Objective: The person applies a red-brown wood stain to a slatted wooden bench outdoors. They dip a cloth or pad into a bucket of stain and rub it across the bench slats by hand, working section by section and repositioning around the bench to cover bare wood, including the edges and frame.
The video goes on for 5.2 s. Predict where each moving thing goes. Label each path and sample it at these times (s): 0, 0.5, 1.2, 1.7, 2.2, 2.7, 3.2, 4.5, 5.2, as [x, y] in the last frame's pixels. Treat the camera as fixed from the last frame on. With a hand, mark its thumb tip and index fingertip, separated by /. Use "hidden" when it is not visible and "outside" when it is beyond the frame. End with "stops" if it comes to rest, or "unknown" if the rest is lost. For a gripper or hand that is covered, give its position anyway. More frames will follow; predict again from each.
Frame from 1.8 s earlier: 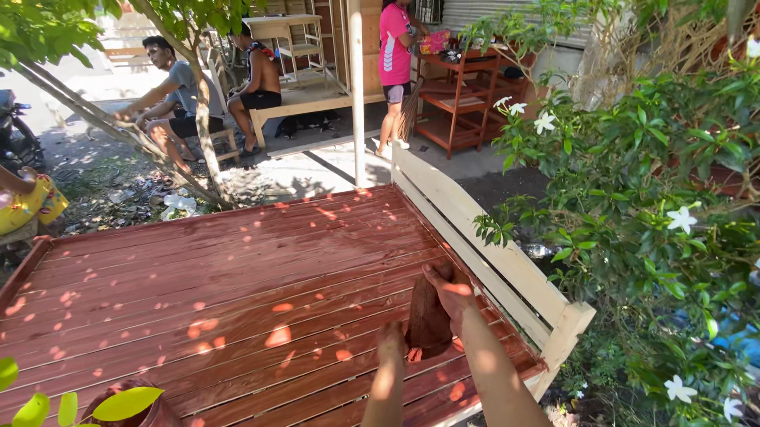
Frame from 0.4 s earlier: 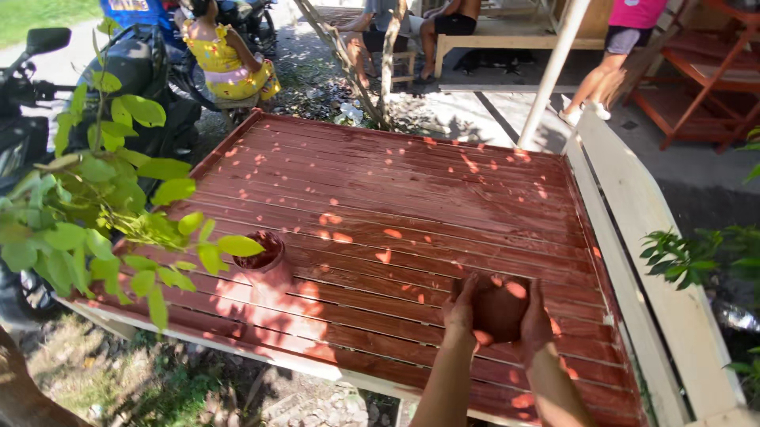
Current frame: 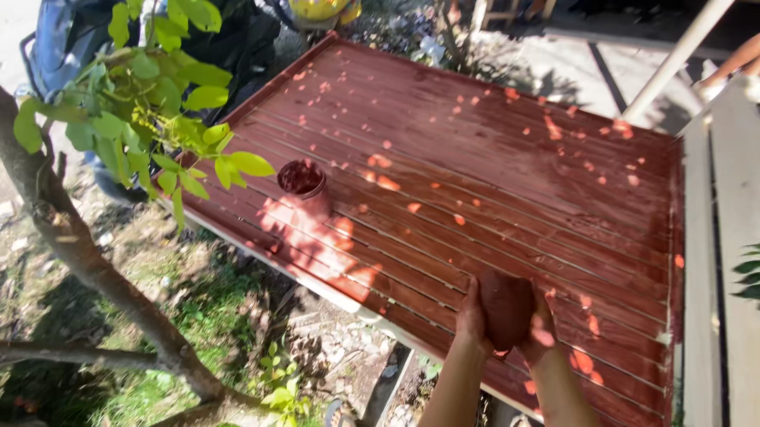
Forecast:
red-brown stain-soaked cloth: [506, 311] [458, 338] [463, 369] [349, 299] [405, 338] [482, 381] [367, 318] [268, 264] hidden
left hand: [473, 274]/[499, 276] [440, 311]/[405, 299] [386, 362]/[376, 356] [352, 346]/[342, 337] [348, 353]/[341, 346] [372, 354]/[363, 347] [337, 337]/[325, 328] [268, 290]/[250, 284] [252, 294]/[237, 290]
right hand: [539, 288]/[515, 278] [480, 312]/[441, 307] [453, 375]/[457, 357] [338, 308]/[332, 295] [411, 352]/[397, 334] [480, 391]/[469, 370] [365, 322]/[357, 307] [269, 269]/[262, 255] [257, 277]/[256, 267]

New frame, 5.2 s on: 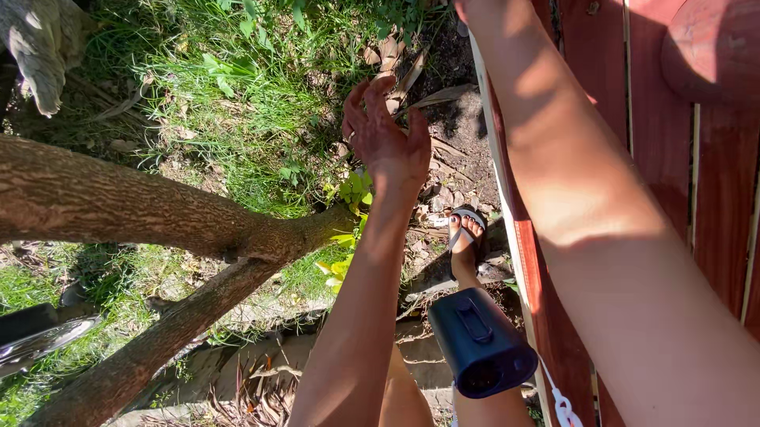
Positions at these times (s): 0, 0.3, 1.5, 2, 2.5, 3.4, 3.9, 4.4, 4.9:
left hand: [412, 112]/[390, 79] [423, 143]/[406, 114] [513, 403]/[543, 408] [525, 402]/[535, 396] outside/[530, 425] outside outside outside outside

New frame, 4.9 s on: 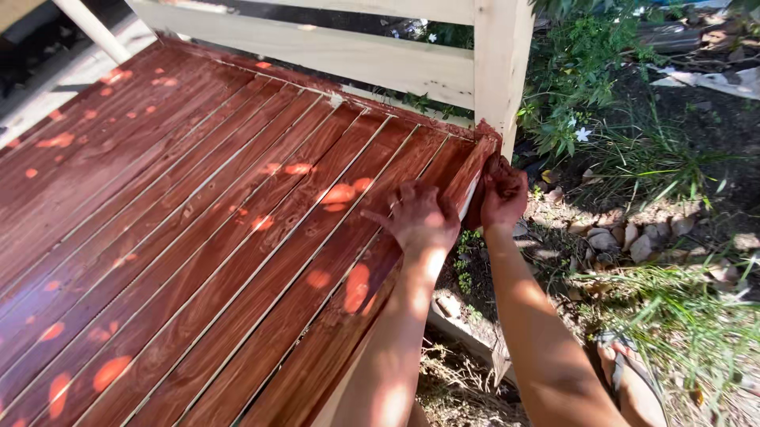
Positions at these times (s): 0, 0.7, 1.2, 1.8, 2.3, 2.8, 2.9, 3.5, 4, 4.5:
red-brown stain-soaked cloth: [489, 190] [483, 207] [487, 189] [491, 215] [484, 227] [485, 221] [486, 220] [470, 217] [492, 178] [489, 182]
left hand: [445, 205]/[433, 197] [446, 193]/[440, 185] [453, 191]/[443, 187] [455, 187]/[445, 180] [457, 188]/[445, 178] [459, 190]/[445, 178] [457, 193]/[445, 179] [448, 182]/[446, 179] [435, 220]/[432, 195] [435, 220]/[433, 196]
right hand: [487, 167]/[503, 164] [480, 178]/[490, 178] [487, 173]/[494, 176] [489, 190]/[497, 191] [482, 207]/[492, 205] [492, 194]/[501, 189] [493, 199]/[500, 194] [467, 211]/[477, 198] [488, 168]/[500, 159] [486, 172]/[496, 159]

